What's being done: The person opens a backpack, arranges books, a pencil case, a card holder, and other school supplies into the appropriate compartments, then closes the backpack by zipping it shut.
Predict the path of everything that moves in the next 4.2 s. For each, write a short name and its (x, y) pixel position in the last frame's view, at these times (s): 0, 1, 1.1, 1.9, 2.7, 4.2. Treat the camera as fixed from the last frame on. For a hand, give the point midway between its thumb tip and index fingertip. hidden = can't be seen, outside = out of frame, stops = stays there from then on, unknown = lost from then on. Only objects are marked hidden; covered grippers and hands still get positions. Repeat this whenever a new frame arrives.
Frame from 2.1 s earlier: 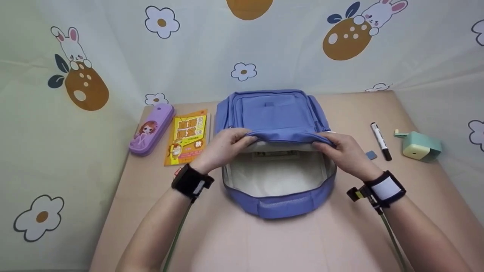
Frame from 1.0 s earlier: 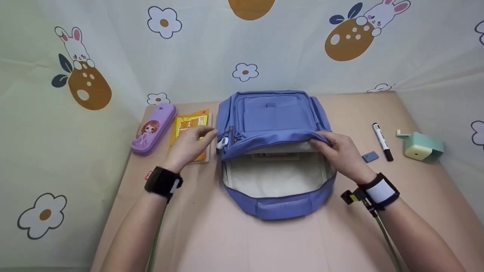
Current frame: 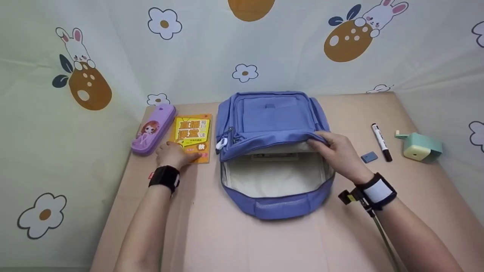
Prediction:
orange and yellow book: (191, 139) (190, 136) (186, 136) (266, 202) (264, 174) (274, 158)
left hand: (182, 152) (168, 149) (164, 147) (229, 193) (243, 173) (249, 160)

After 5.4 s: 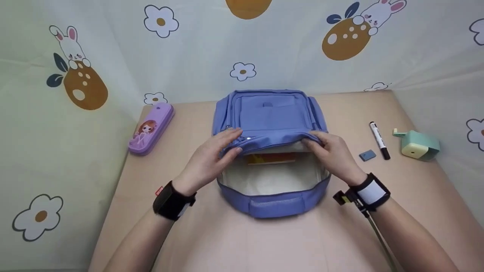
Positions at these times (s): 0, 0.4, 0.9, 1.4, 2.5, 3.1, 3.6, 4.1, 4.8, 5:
left hand: (238, 144) (240, 155) (242, 175) (243, 184) (244, 196) (216, 158) (209, 147) (211, 149) stops
right hand: (300, 141) (302, 148) (304, 168) (303, 179) (300, 196) (281, 187) (237, 197) (231, 193) stops

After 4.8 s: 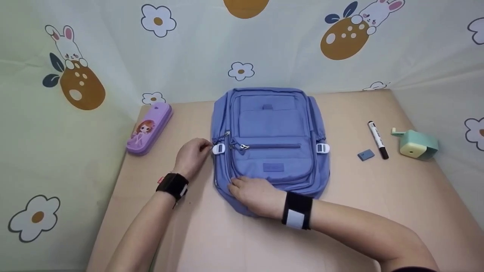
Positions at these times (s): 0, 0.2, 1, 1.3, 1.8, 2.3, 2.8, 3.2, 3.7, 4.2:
left hand: (208, 149) (208, 152) (210, 162) (209, 163) (209, 164) (209, 179) (209, 186) (209, 186) (209, 189) (221, 201)
right hand: (232, 193) (233, 193) (234, 193) (252, 196) (261, 195) (260, 194) (260, 197) (285, 196) (289, 189) (288, 185)

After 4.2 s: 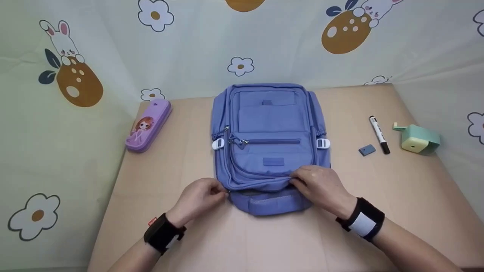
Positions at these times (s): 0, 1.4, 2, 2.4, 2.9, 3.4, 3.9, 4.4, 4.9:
left hand: (222, 197) (227, 200) (252, 207) (258, 206) (257, 206) (267, 206) (279, 204) (248, 192) (242, 185)
right hand: (289, 181) (310, 184) (307, 183) (308, 185) (319, 183) (315, 179) stops

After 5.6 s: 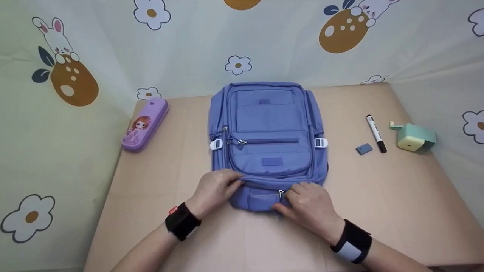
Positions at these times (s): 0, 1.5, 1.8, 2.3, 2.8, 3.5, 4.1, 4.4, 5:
left hand: (240, 182) (241, 183) (241, 183) (267, 188) (279, 188) (275, 189) (281, 191) (291, 191) (289, 189)
right hand: (279, 204) (307, 194) (313, 193) (311, 192) (310, 192) (328, 185) (328, 182) (326, 183) (330, 180)

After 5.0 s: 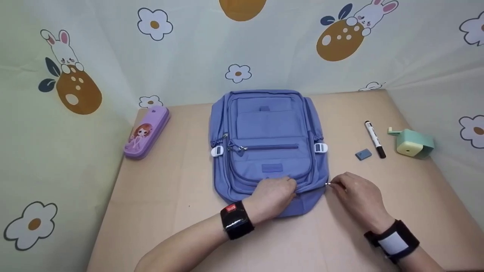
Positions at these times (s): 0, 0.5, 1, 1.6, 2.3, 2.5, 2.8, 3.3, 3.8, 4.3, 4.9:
left hand: (289, 195) (287, 193) (296, 196) (311, 184) (307, 184) (307, 185) (307, 185) (309, 186) (304, 198) (253, 158) (221, 141)
right hand: (331, 186) (333, 172) (332, 170) (332, 168) (326, 149) (324, 144) (323, 142) (323, 141) (312, 177) (311, 182) (294, 165)

